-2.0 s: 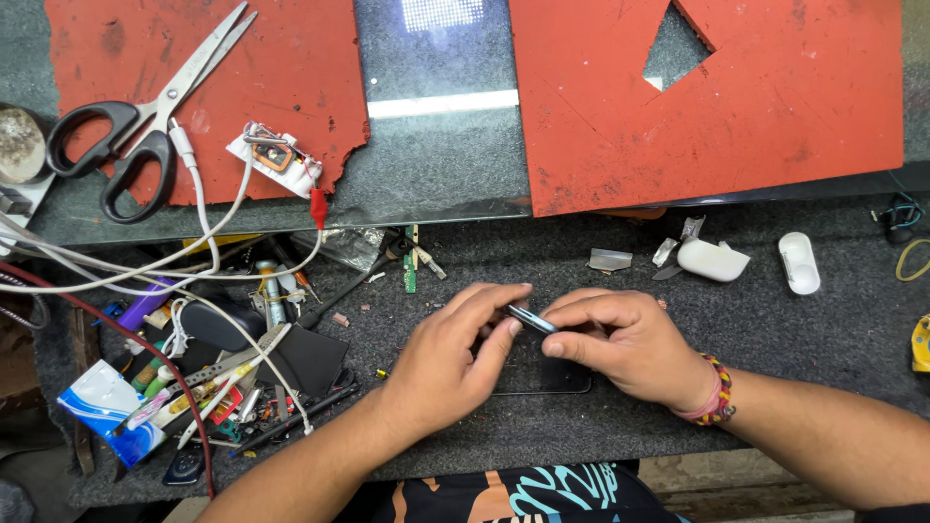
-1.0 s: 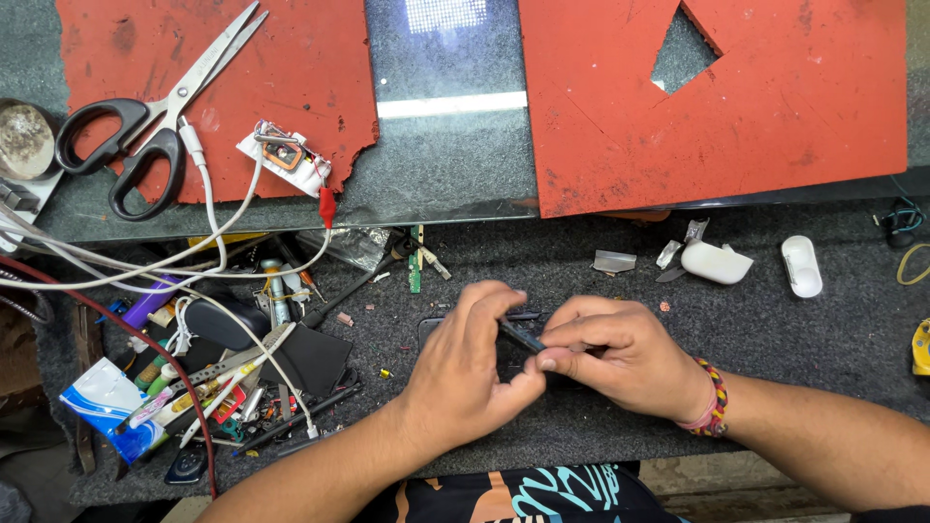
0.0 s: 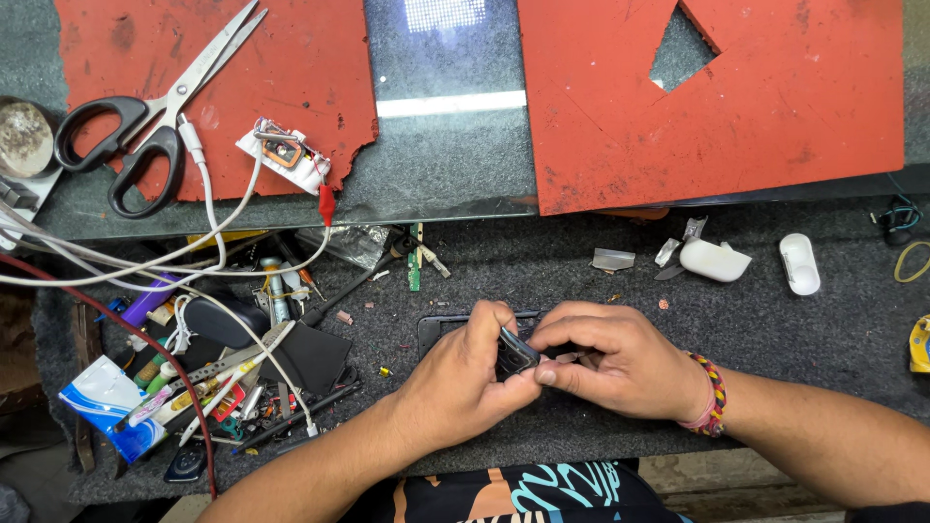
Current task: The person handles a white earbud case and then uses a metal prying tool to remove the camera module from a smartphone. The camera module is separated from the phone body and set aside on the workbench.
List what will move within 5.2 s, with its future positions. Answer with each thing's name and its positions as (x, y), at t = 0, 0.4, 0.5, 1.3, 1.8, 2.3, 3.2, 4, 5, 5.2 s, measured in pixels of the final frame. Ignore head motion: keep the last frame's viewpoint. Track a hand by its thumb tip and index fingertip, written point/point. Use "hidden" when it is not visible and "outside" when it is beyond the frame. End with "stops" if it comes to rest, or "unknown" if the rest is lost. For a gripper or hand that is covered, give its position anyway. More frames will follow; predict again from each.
dark phone camera module cover: (516, 353) (511, 352) (512, 353) (531, 325) (546, 339) (562, 344) (569, 379) (557, 350) (527, 310) (527, 309)
thin metal prying tool: hidden hidden hidden hidden hidden (619, 307) (607, 317) (591, 296) (549, 316) (549, 317)
left hand: (535, 379)/(506, 325) (538, 371)/(504, 332) (537, 373)/(506, 334) (537, 348)/(528, 319) (532, 350)/(546, 341) (534, 366)/(549, 348) (538, 392)/(544, 382) (551, 381)/(541, 367) (521, 321)/(527, 292) (521, 317)/(528, 291)
right hand: (543, 377)/(535, 349) (545, 373)/(531, 348) (546, 371)/(530, 348) (564, 338)/(550, 328) (570, 334)/(558, 321) (585, 328)/(570, 314) (591, 335)/(577, 378) (556, 318)/(579, 316) (557, 332)/(558, 322) (555, 332)/(556, 320)

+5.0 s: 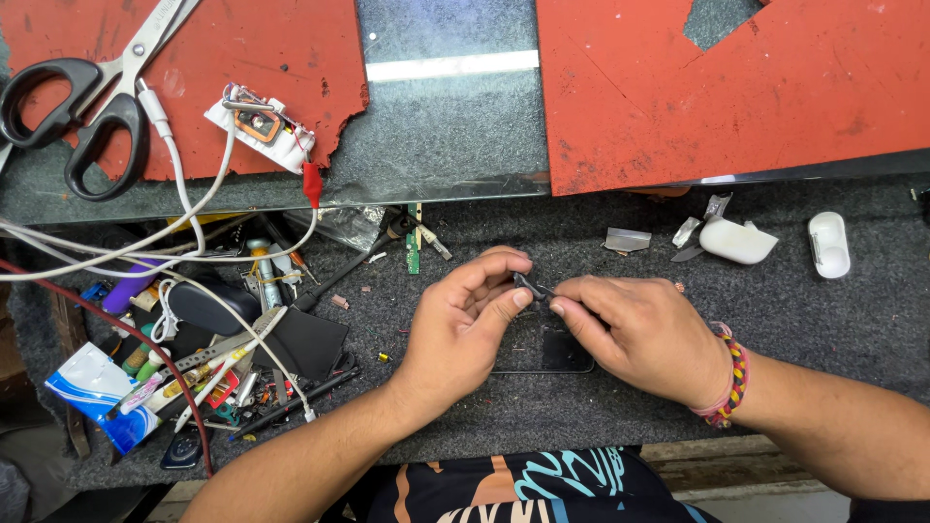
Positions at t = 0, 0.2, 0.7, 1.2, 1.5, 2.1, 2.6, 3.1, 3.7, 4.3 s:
thin metal prying tool: (552, 295) (552, 296) (549, 293) (551, 295) (551, 298) (549, 298) (588, 300) (616, 305) (610, 303) (604, 300)
left hand: (522, 300)/(528, 269) (522, 296)/(530, 268) (527, 298)/(535, 274) (537, 302)/(538, 276) (537, 306)/(539, 281) (537, 307)/(535, 278) (533, 305)/(539, 279) (532, 306)/(547, 294) (527, 310)/(537, 298) (535, 318)/(544, 308)
right hand: (560, 312)/(562, 301) (558, 312)/(560, 300) (557, 312)/(559, 296) (562, 320)/(564, 303) (562, 325)/(564, 304) (560, 318)/(562, 301) (564, 307)/(562, 281) (573, 326)/(553, 305) (552, 306)/(554, 291) (560, 309)/(563, 302)

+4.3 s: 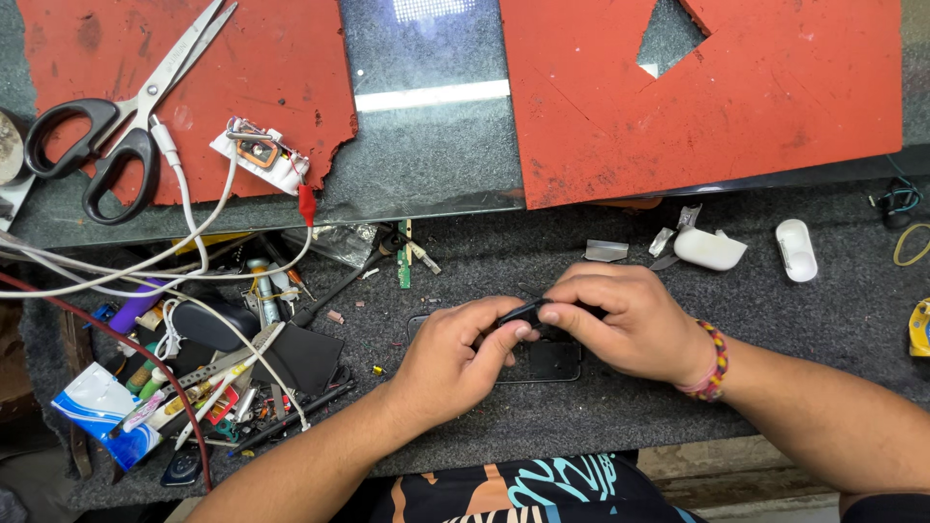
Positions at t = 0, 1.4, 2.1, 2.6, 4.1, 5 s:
dark phone camera module cover: (523, 312) (504, 340) (489, 349) (511, 333) (541, 326) (543, 338)
thin metal prying tool: (589, 309) hidden (536, 289) stops
left hand: (524, 328)/(533, 319) (534, 359)/(509, 343) (520, 356)/(489, 346) (542, 357)/(519, 303) (535, 350)/(545, 337) (522, 334)/(538, 308)
right hand: (548, 320)/(551, 313) (545, 326)/(519, 303) (538, 332)/(521, 318) (543, 331)/(541, 324) (554, 320)/(552, 307) (560, 327)/(539, 312)

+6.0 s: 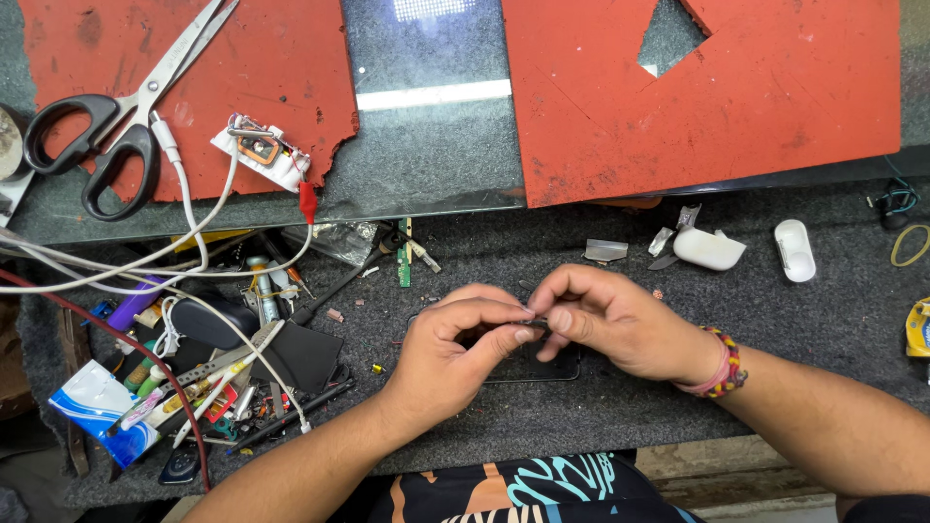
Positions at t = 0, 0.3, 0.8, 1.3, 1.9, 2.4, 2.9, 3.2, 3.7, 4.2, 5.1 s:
dark phone camera module cover: (536, 323) (536, 316) (537, 340) (538, 378) (540, 382) (519, 303) (522, 318) (529, 324) (533, 338) (538, 349) (528, 318)
left hand: (522, 337)/(529, 321) (516, 338)/(524, 319) (523, 355)/(535, 338) (520, 384)/(537, 371) (524, 387)/(535, 373) (506, 315)/(504, 304) (525, 337)/(533, 328) (526, 340)/(533, 332) (514, 349)/(530, 329) (510, 361)/(532, 343) (523, 331)/(521, 307)
right hand: (559, 314)/(541, 314) (559, 319)/(545, 314) (560, 327)/(516, 307) (560, 350)/(527, 340) (560, 347)/(531, 338) (561, 308)/(535, 303) (559, 303)/(531, 306) (554, 300)/(528, 307) (552, 308)/(537, 313) (552, 314)/(540, 315) (541, 336)/(548, 320)

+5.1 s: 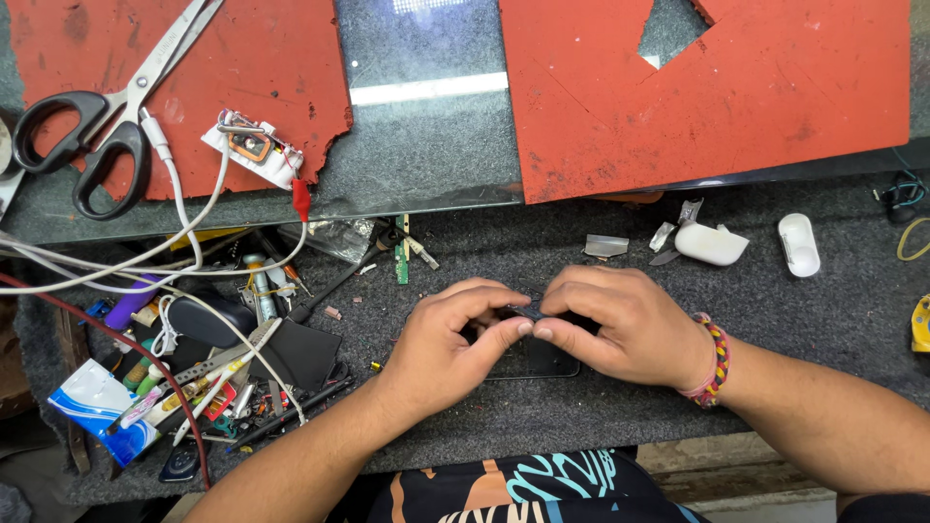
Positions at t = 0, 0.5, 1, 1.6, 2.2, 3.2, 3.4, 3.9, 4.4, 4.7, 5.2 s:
dark phone camera module cover: (529, 315) (519, 287) (523, 306) (521, 312) (534, 310) (535, 316) (540, 323) (534, 314) (550, 338) (544, 334) (533, 325)
left hand: (523, 329)/(522, 304) (506, 307)/(514, 262) (507, 314)/(521, 298) (513, 324)/(523, 312) (517, 332)/(524, 309) (522, 335)/(523, 317) (523, 337)/(521, 320) (518, 320)/(522, 310) (533, 350)/(531, 329) (525, 345)/(524, 327) (531, 358)/(526, 297)
right hand: (541, 333)/(549, 317) (540, 319)/(539, 294) (529, 342)/(536, 296) (527, 361)/(528, 297) (547, 317)/(536, 281) (561, 316)/(544, 309) (559, 310)/(542, 308) (562, 315)/(553, 308) (555, 313)/(538, 314) (549, 322)/(543, 325) (551, 334)/(574, 351)

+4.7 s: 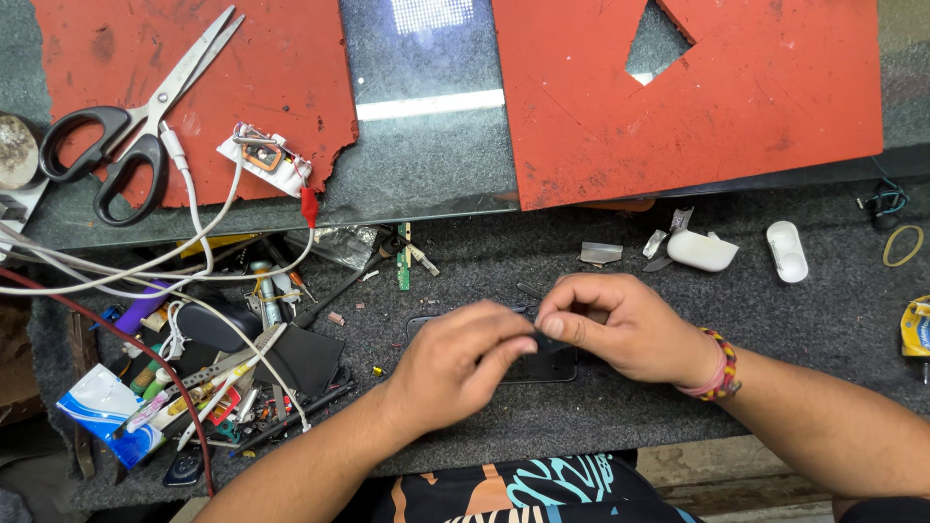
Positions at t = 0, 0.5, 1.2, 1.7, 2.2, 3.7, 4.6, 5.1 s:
dark phone camera module cover: (545, 338) (534, 329) (536, 338) (526, 355) (533, 325) (534, 333) (547, 400) (536, 335)
left hand: (526, 348)/(525, 331) (532, 360)/(527, 301) (541, 370)/(526, 311) (543, 372)/(518, 352) (536, 357)/(525, 289) (520, 351)/(530, 325) (529, 402)/(538, 391) (525, 346)/(530, 331)
right hand: (550, 327)/(544, 331) (552, 339)/(574, 356) (551, 342)/(583, 351) (544, 351)/(569, 350) (547, 343)/(577, 354) (556, 328)/(543, 320) (565, 389)/(550, 375) (553, 350)/(540, 332)

